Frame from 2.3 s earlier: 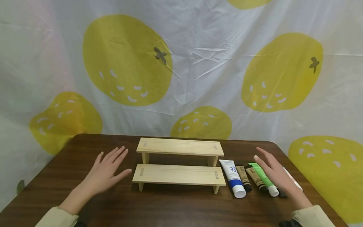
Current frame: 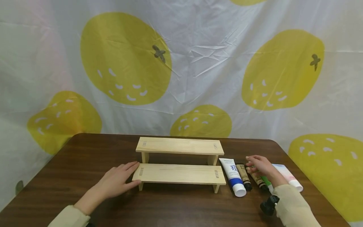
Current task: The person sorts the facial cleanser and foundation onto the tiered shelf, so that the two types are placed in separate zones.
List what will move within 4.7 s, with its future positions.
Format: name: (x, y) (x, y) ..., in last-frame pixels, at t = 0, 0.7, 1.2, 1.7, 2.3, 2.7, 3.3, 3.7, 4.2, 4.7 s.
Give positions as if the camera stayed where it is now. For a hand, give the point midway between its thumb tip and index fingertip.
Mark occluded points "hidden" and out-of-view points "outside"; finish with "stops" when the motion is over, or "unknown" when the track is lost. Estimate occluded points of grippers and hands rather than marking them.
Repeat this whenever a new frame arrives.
right hand: (245, 156) (244, 157) (241, 159) (239, 162) (238, 162) (240, 161) (243, 158) (243, 159) (245, 158) (245, 156)

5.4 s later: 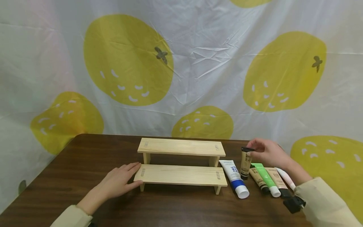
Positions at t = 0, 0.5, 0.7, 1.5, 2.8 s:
small beige foundation tube with black cap: (246, 163) (243, 155) (240, 152) (222, 138) (189, 129)
right hand: (246, 149) (242, 143) (241, 139) (223, 125) (193, 118)

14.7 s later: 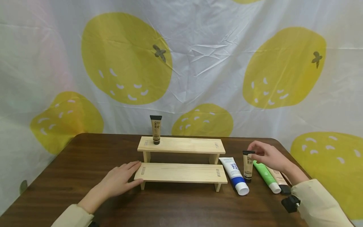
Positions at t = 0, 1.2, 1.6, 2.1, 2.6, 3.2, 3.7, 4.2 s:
small beige foundation tube with black cap: (248, 166) (244, 146) (238, 141) (227, 137) (214, 134) (198, 133) (190, 131) (184, 131)
right hand: (247, 152) (245, 133) (239, 128) (228, 124) (216, 121) (202, 120) (193, 119) (187, 119)

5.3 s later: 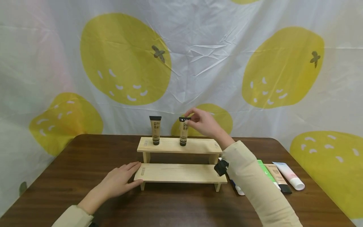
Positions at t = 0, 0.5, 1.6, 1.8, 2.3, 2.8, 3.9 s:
right hand: (187, 120) (196, 120) (216, 127) (220, 128) (229, 135) (240, 145) (261, 151)

